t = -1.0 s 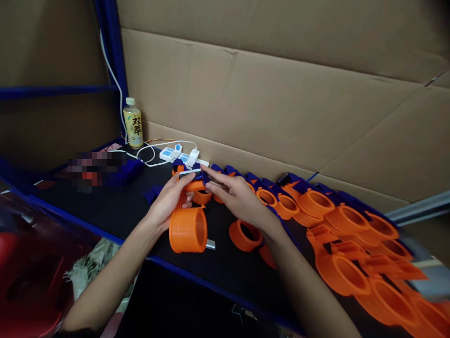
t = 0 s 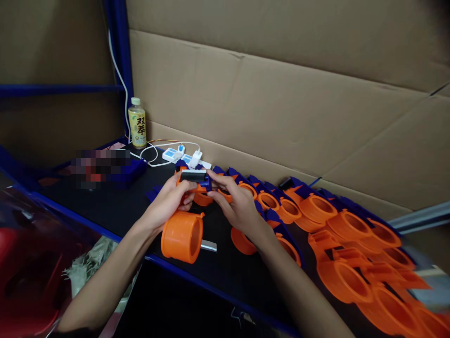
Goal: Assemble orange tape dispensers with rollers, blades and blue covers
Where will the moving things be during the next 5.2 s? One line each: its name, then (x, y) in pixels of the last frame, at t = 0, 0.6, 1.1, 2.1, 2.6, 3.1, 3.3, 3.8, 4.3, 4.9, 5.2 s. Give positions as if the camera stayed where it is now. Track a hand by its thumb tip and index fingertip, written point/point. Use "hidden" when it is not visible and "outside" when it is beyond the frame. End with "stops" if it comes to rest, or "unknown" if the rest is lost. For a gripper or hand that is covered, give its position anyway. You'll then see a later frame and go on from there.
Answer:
orange tape dispenser body: (183, 225) (185, 230) (186, 233) (164, 223) (169, 218) (189, 214) (202, 207) (221, 216) (218, 208) (208, 200) (207, 199)
small blue side cap: (207, 182) (211, 189) (211, 191) (175, 192) (181, 187) (170, 174) (182, 177) (190, 185) (195, 194) (190, 199) (196, 217)
blue plastic cover: hidden hidden hidden hidden hidden (168, 147) (209, 161) (232, 192) (231, 190) (224, 193) (229, 208)
left hand: (199, 183)/(194, 181) (204, 187)/(200, 182) (203, 192)/(203, 182) (182, 182)/(186, 171) (182, 175)/(191, 164) (166, 155)/(188, 153) (178, 163)/(192, 156) (204, 186)/(202, 172) (209, 192)/(203, 169) (218, 207)/(201, 166) (225, 231)/(212, 176)
right hand: (209, 193)/(206, 169) (214, 199)/(211, 178) (213, 200)/(210, 179) unknown

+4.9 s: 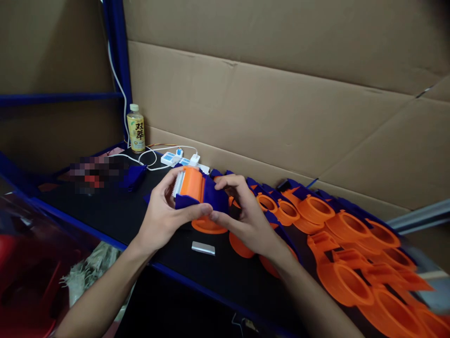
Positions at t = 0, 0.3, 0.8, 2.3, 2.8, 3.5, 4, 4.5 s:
orange tape dispenser body: (200, 202) (200, 201) (205, 204) (314, 263) stops
orange tape dispenser body: (342, 276) (342, 276) (342, 276) (342, 276) (362, 282) (212, 226) (178, 208) (188, 218)
small blue side cap: (186, 202) (191, 220) (187, 204) hidden hidden hidden hidden hidden
blue plastic cover: (217, 195) (222, 210) (222, 206) (309, 240) stops
silver metal blade: (203, 248) (203, 248) (203, 248) (203, 248) (203, 248) (201, 245) (200, 243) (233, 206)
left hand: (212, 209)/(196, 169) (220, 233)/(206, 179) (211, 206)/(197, 176) (211, 193)/(217, 192) (212, 195)/(219, 194) (211, 190)/(219, 183) (183, 170)/(195, 176) (198, 181)/(206, 183)
right hand: (211, 206)/(217, 189) (218, 191)/(226, 189) (218, 198)/(217, 187) unknown

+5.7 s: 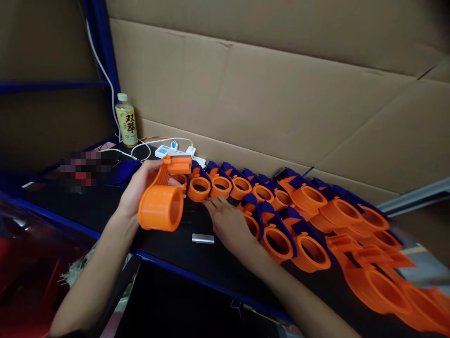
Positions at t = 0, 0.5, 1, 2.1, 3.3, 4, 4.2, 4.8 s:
orange tape dispenser body: (163, 198) (175, 205) (199, 219) (143, 194) (176, 215) (175, 218) (174, 216) (177, 220)
silver metal blade: (181, 157) (184, 163) (201, 172) hidden hidden hidden hidden hidden
black roller: hidden (207, 195) (198, 178) (137, 152) (182, 172) (185, 174) (182, 172) (185, 176)
small blue side cap: hidden hidden hidden hidden (193, 165) (202, 172) (203, 169) (199, 176)
left hand: (164, 162)/(177, 162) (176, 165)/(188, 167) (196, 180)/(196, 179) (132, 143)/(147, 149) (180, 163)/(187, 166) (184, 164)/(189, 171) (180, 163)/(189, 171) (184, 167)/(192, 172)
right hand: (218, 211)/(205, 205) (213, 202)/(204, 189) (207, 179)/(198, 175) (158, 220)/(152, 212) (195, 169)/(191, 154) (203, 178)/(198, 159) (204, 177)/(199, 158) (200, 185)/(191, 165)

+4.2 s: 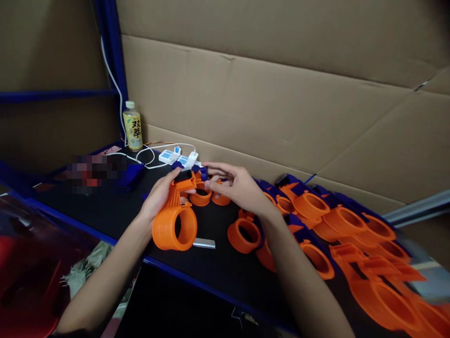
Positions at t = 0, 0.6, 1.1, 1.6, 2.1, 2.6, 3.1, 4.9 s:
orange tape dispenser body: (175, 219) (178, 222) (180, 220) (181, 220) (181, 224) (183, 226) (186, 225) (123, 203)
small blue side cap: (204, 174) (200, 180) (197, 178) (195, 180) (194, 181) (196, 184) (195, 185) (121, 160)
left hand: (182, 167)/(190, 175) (186, 171)/(193, 176) (186, 169)/(191, 173) (184, 173)/(189, 176) (189, 184)/(186, 176) (192, 183)/(188, 173) (189, 182)/(186, 171) (124, 150)/(138, 150)
right hand: (205, 181)/(201, 163) (201, 189)/(193, 169) (200, 181)/(194, 165) (199, 187)/(190, 171) (201, 188)/(190, 169) (208, 191)/(190, 173) (208, 191)/(190, 171) (136, 166)/(140, 164)

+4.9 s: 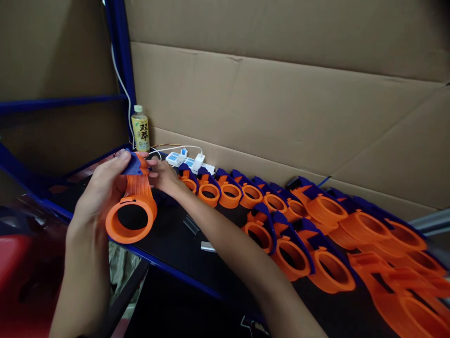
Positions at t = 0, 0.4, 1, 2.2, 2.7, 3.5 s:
orange tape dispenser body: (132, 207) (141, 206) (196, 204) (201, 209) (198, 209) (197, 210)
small blue side cap: (131, 164) (136, 165) (174, 176) (189, 191) (191, 210) (188, 209)
blue plastic cover: hidden hidden (203, 184) (213, 195) (214, 215) (213, 217)
left hand: (134, 154)/(147, 154) (140, 153)/(151, 152) (187, 175)/(183, 159) (207, 199)/(197, 165) (208, 221)/(208, 171) (205, 221)/(210, 172)

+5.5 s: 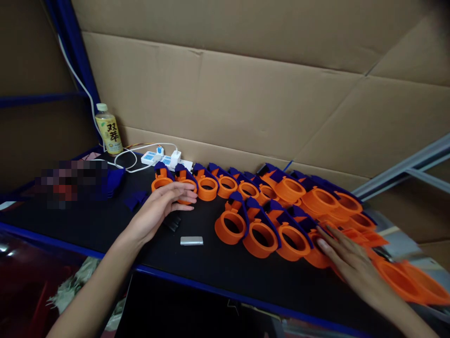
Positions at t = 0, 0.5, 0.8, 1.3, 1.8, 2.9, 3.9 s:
orange tape dispenser body: (352, 261) (358, 265) (288, 246) (189, 220) (160, 202) (167, 233) (151, 204)
silver metal blade: (191, 240) (191, 240) (191, 240) (188, 239) (186, 239) (183, 182) (154, 164)
left hand: (186, 187)/(195, 187) (186, 188)/(196, 189) (186, 188)/(195, 188) (190, 187)/(198, 182) (156, 166)/(166, 165) (186, 191)/(188, 190) (153, 168)/(160, 170)
right hand: (325, 241)/(316, 233) (344, 265)/(339, 251) unknown

